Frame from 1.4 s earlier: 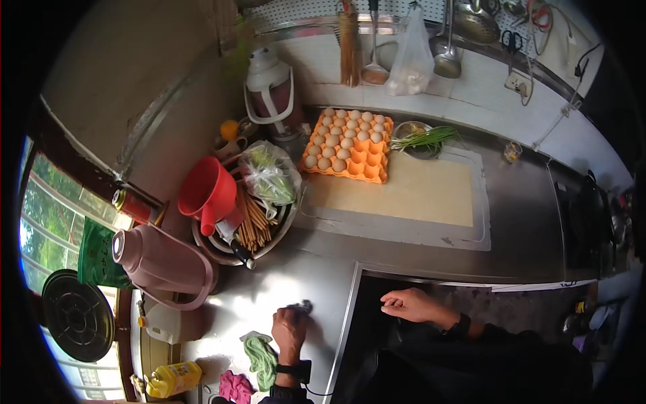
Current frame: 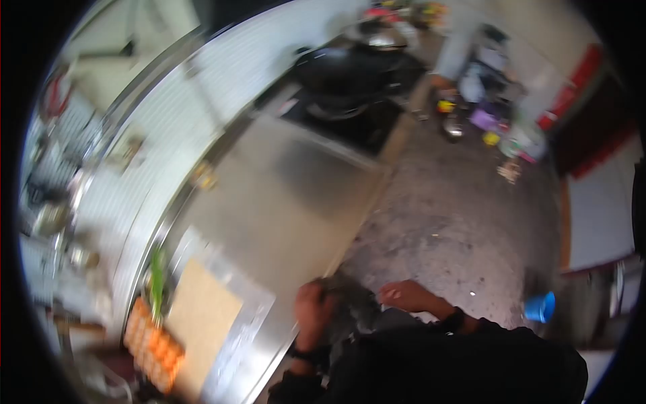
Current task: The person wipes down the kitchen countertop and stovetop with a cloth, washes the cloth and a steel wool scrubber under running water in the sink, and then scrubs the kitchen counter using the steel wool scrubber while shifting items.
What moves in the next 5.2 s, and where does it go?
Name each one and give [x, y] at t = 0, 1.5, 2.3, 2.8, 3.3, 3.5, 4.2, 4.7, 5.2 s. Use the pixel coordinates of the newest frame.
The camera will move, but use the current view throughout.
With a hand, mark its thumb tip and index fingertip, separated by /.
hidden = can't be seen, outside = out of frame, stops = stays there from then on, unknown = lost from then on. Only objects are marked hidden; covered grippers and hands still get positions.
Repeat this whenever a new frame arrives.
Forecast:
steel wool scrubber: [325, 288] hidden [454, 59] [438, 56] [419, 42] [415, 37] [393, 31] [397, 33] [413, 36]

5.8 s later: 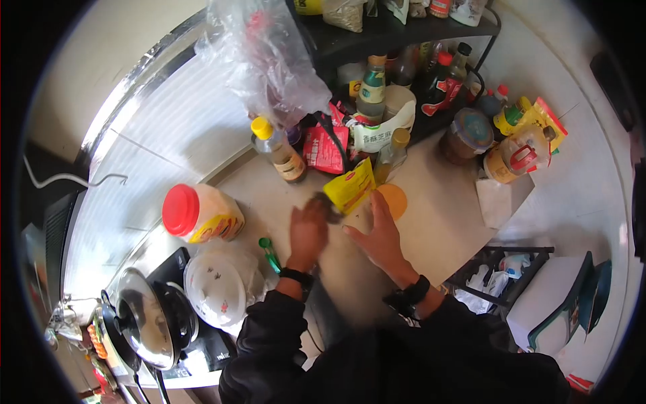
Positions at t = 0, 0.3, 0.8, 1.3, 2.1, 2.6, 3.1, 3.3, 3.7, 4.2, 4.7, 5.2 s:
steel wool scrubber: [325, 207] [332, 226] [292, 211] [337, 241] [338, 194] [359, 197] [317, 190] [321, 181] [333, 203] [347, 230] [265, 176] [283, 191]
yellow seasoning packet: [350, 187] [352, 197] [348, 189] [392, 211] [443, 226] [442, 232] [437, 224] [438, 226] [438, 223] [432, 219] [444, 223] [438, 213]
left hand: [320, 219]/[322, 205] [323, 232]/[322, 217] [306, 234]/[302, 219] [329, 252]/[329, 236] [337, 198]/[333, 186] [359, 214]/[361, 202] [323, 204]/[317, 192] [326, 194]/[320, 177] [340, 213]/[338, 197] [345, 241]/[344, 226] [270, 185]/[264, 174] [288, 202]/[285, 188]
right hand: [349, 230]/[375, 194] [349, 208]/[375, 179] [344, 215]/[362, 183] [400, 237]/[398, 236] [448, 244]/[444, 246] [447, 249]/[444, 249] [441, 243]/[438, 246] [438, 246]/[436, 251] [445, 243]/[443, 240] [440, 240]/[437, 244] [444, 240]/[442, 247] [439, 233]/[437, 241]

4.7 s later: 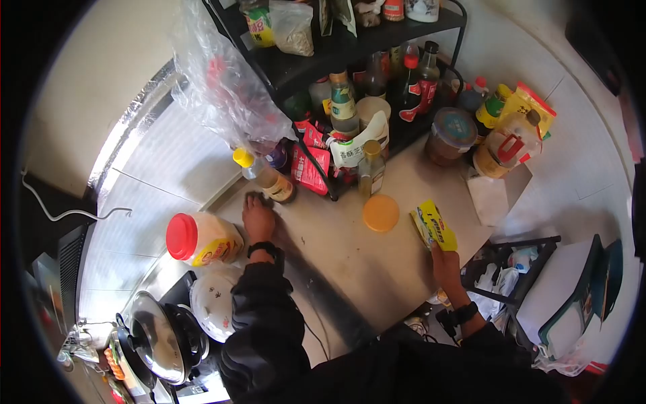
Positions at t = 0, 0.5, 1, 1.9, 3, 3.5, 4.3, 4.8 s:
steel wool scrubber: [259, 199] [276, 212] [298, 236] stops
yellow-capped bottle of brown sauce: [264, 176] [264, 176] [264, 176] [210, 177] [221, 186] stops
dark bottle with blue label: [278, 156] [278, 156] [278, 156] [278, 156] [278, 156] [277, 157] [276, 171] [273, 172]
left hand: [264, 207]/[257, 198] [281, 221]/[277, 208] [275, 197]/[253, 189] [237, 182]/[217, 188] [255, 182]/[246, 176] [269, 146]/[252, 140] [270, 160]/[253, 151] [330, 204]/[317, 190]
right hand: [434, 244]/[434, 251] [429, 237]/[429, 245] stops

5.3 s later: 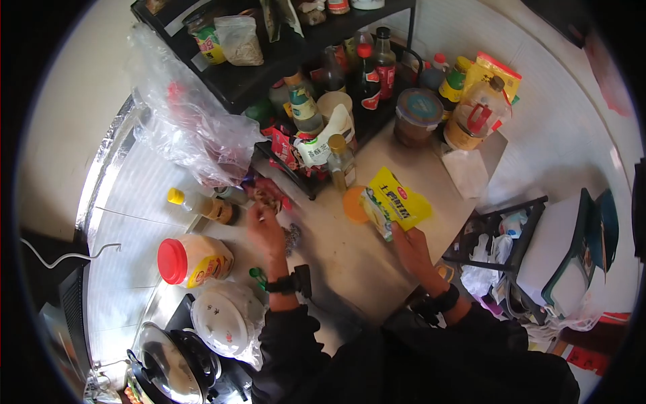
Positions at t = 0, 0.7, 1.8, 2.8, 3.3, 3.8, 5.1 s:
steel wool scrubber: [290, 238] [290, 238] [290, 238] [286, 236] [239, 234] [257, 228] [260, 205]
yellow seasoning packet: [396, 202] [369, 216] [325, 176] [329, 157] [323, 158] stops
red seasoning packet: [268, 193] [345, 225] [307, 162] [308, 161] [301, 163] stops
left hand: [266, 208]/[264, 207] [342, 224]/[348, 221] [307, 185]/[312, 180] [286, 248]/[273, 234] [243, 242]/[240, 240] [271, 236]/[262, 231] [270, 213]/[256, 205]
right hand: [394, 225]/[389, 225] [362, 257]/[361, 244] [311, 189]/[309, 181] [309, 192]/[316, 185] [368, 247]/[367, 231] [408, 255]/[406, 246] [415, 272]/[413, 266]

